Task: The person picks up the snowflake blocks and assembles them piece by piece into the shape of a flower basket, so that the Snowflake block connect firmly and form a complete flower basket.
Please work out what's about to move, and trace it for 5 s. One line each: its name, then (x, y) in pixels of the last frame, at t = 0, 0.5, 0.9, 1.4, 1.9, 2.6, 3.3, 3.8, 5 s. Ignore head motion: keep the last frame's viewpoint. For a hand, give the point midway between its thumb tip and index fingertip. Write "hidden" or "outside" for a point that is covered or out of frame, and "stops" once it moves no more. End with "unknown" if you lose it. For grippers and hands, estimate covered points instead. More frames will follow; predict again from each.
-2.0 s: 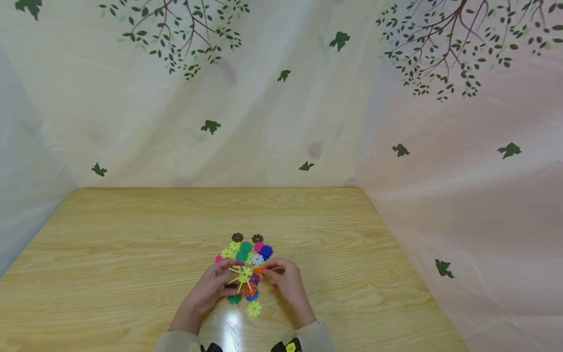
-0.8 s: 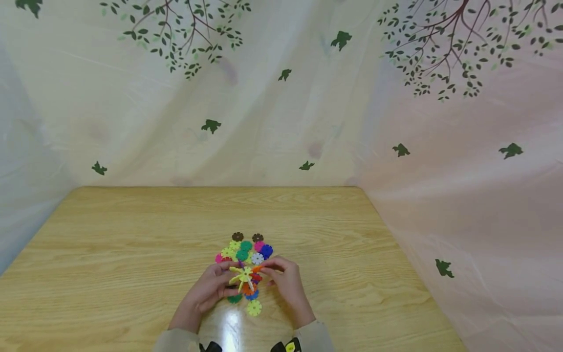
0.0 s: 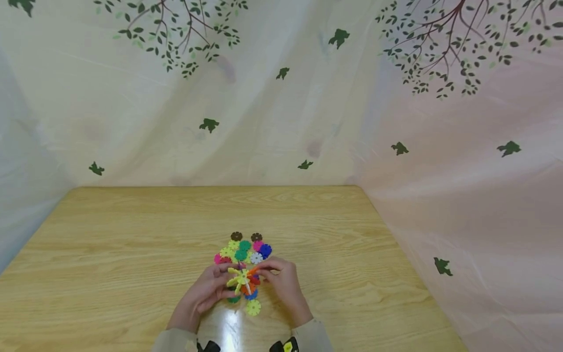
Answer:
snowflake block assembly with yellow hub: (243, 278) (246, 268) (242, 265) (240, 265) (240, 265) (243, 267) (244, 270) (242, 272) (244, 268)
dark blue snowflake block: (265, 249) (265, 249) (265, 249) (265, 249) (263, 254) (258, 262) (256, 266) (252, 269) (256, 265)
left hand: (241, 271) (239, 262) (238, 259) (238, 259) (238, 260) (240, 263) (242, 265) stops
right hand: (256, 269) (260, 266) (258, 266) (270, 247) (269, 252) (262, 258) (260, 262) stops

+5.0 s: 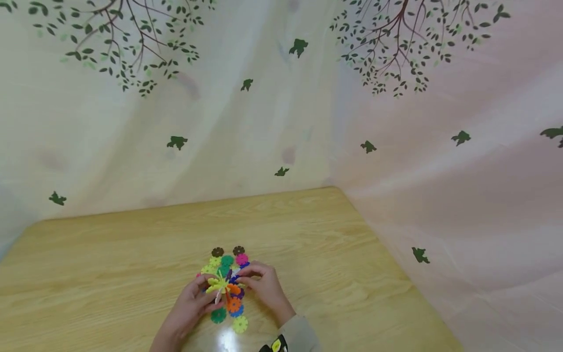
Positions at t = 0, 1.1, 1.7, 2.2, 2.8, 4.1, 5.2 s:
snowflake block assembly with yellow hub: (223, 285) (223, 285) (225, 276) (213, 278) (210, 278) (205, 281) (204, 286)
orange snowflake block: (234, 288) (234, 289) (235, 282) (223, 285) (221, 283) (216, 287) (213, 295)
dark blue snowflake block: (234, 280) (233, 279) (237, 271) (223, 274) (221, 274) hidden hidden
white snowflake block: (236, 272) (236, 272) (236, 272) (236, 272) (236, 272) (225, 271) (224, 279)
left hand: (221, 285) (221, 286) (215, 275) (211, 273) (209, 273) (210, 274) (212, 282)
right hand: (237, 276) (238, 277) (240, 271) (237, 275) (241, 272) (229, 268) (227, 276)

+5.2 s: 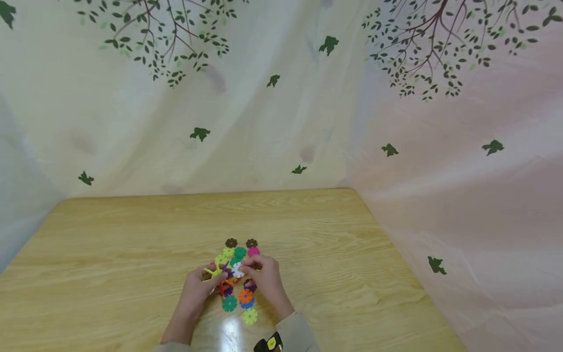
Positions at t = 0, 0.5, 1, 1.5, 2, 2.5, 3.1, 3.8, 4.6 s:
snowflake block assembly with yellow hub: (218, 275) (219, 272) (226, 283) (228, 291) (221, 284) (226, 284) (230, 285) stops
orange snowflake block: (226, 285) (225, 283) (237, 282) (239, 284) (231, 275) (236, 274) (238, 276) stops
dark blue snowflake block: hidden hidden (235, 275) (235, 278) (223, 270) (228, 269) (229, 271) (228, 272) (225, 275)
white snowflake block: (238, 270) (237, 268) (241, 266) (236, 269) (223, 261) (228, 262) (229, 263) (229, 264) (225, 266)
yellow snowflake block: hidden hidden hidden hidden (250, 271) (248, 268) (246, 265) (243, 266) (238, 268)
right hand: (240, 268) (241, 262) (244, 258) (244, 258) (257, 270) (257, 269) (248, 260) (245, 263) (243, 262)

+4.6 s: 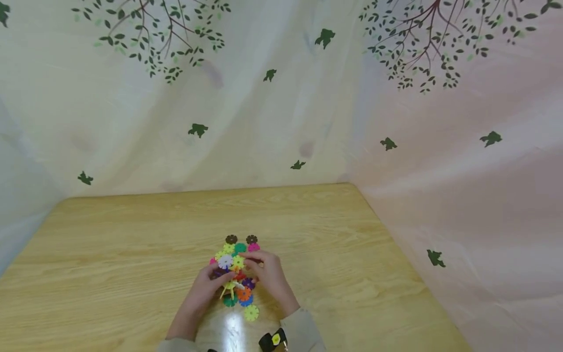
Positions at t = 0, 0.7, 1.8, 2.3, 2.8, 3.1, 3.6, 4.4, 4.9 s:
snowflake block assembly with yellow hub: (230, 283) (221, 272) (221, 270) (221, 272) (226, 279) (229, 284) (223, 274) stops
dark blue snowflake block: (225, 270) (212, 262) (211, 262) (214, 263) (218, 270) hidden hidden (213, 269) (214, 271)
white snowflake block: (225, 261) (208, 256) (207, 257) (210, 257) (213, 264) (213, 272) (203, 267) (207, 267) (208, 269)
yellow snowflake block: (238, 263) (221, 250) (218, 249) (222, 251) (226, 258) (224, 263) (211, 257) (215, 256) (217, 256)
orange snowflake block: (245, 293) (245, 293) (237, 253) (233, 256) (239, 264) (238, 266) (225, 255) stops
purple snowflake block: (249, 284) (249, 284) (249, 284) (249, 284) (249, 284) (249, 284) (249, 284) (244, 262) (242, 264)
left hand: (236, 269) (222, 258) (224, 258) (226, 261) (230, 266) (232, 267) (223, 258) stops
right hand: (242, 257) (244, 278) (241, 249) (235, 254) (239, 258) (239, 256) (248, 278) (248, 258) (243, 260)

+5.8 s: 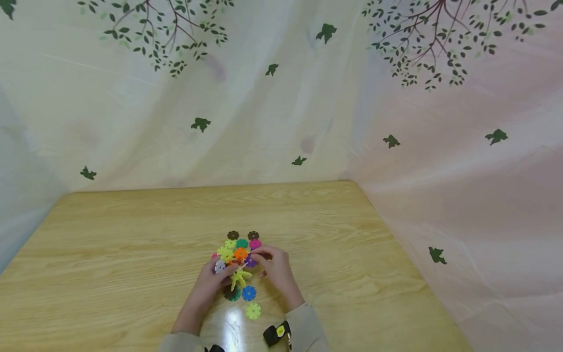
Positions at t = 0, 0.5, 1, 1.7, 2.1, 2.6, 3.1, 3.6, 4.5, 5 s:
snowflake block assembly with yellow hub: (238, 276) (247, 280) (249, 287) (236, 274) (236, 271) (234, 270) (236, 270) (236, 274) (234, 271) (228, 267)
white snowflake block: (220, 266) (229, 282) (233, 298) (221, 287) (223, 288) (222, 286) (223, 288) (222, 291) (221, 288) (216, 284)
orange snowflake block: (241, 254) (242, 262) (238, 271) (222, 262) (221, 261) (219, 261) (221, 262) (222, 264) (219, 262) (210, 259)
purple snowflake block: (251, 261) (255, 262) (251, 268) (234, 256) (232, 253) (230, 253) (233, 254) (234, 258) (231, 255) (222, 251)
pink snowflake block: (255, 244) (255, 244) (255, 244) (255, 244) (256, 250) (248, 255) (248, 256) (247, 260) (244, 257) (235, 251)
left hand: (236, 259) (240, 261) (245, 268) (229, 261) (226, 260) (230, 261) (232, 260) (234, 265) (231, 262) (222, 258)
right hand: (251, 255) (255, 254) (251, 257) (258, 242) (258, 246) (249, 250) (248, 252) (248, 259) (247, 253) (258, 252)

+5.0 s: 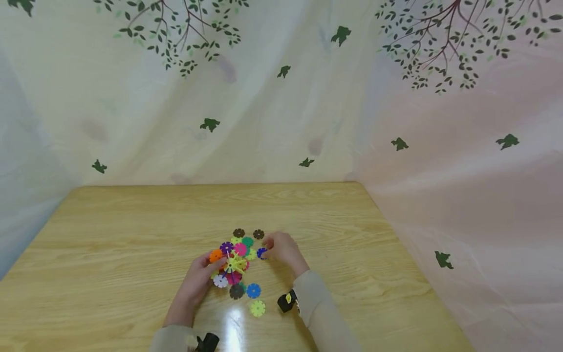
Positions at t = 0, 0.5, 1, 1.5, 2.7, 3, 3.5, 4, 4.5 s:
snowflake block assembly with yellow hub: (233, 264) (233, 264) (234, 262) (234, 263) (243, 264) (242, 265) (229, 252) (230, 250) (237, 258)
white snowflake block: (221, 281) (222, 280) (224, 280) (223, 281) (252, 281) (253, 281) (243, 263) (244, 261) (248, 272)
yellow snowflake block: hidden hidden hidden hidden (238, 284) (239, 285) (230, 271) (232, 270) (235, 279)
orange snowflake block: (216, 256) (216, 255) (217, 255) (218, 256) (229, 269) (228, 271) (216, 262) (218, 262) (222, 267)
purple snowflake block: (227, 248) (226, 247) (227, 248) (228, 248) (230, 258) (229, 260) (213, 252) (214, 251) (221, 255)
pink snowflake block: (240, 249) (239, 248) (241, 248) (242, 249) (239, 249) (238, 252) (220, 240) (221, 240) (229, 245)
dark blue snowflake block: (262, 253) (259, 256) (250, 257) (249, 258) (252, 249) (249, 251) (232, 235) (233, 235) (241, 242)
light blue snowflake block: (253, 290) (253, 290) (253, 290) (253, 290) (253, 290) (253, 290) (253, 290) (256, 284) (255, 250)
left hand: (228, 256) (227, 254) (228, 252) (230, 253) (238, 259) (238, 261) (227, 250) (227, 250) (233, 255)
right hand: (263, 251) (262, 253) (253, 254) (251, 258) (250, 243) (252, 242) (253, 285) (257, 275) (257, 245)

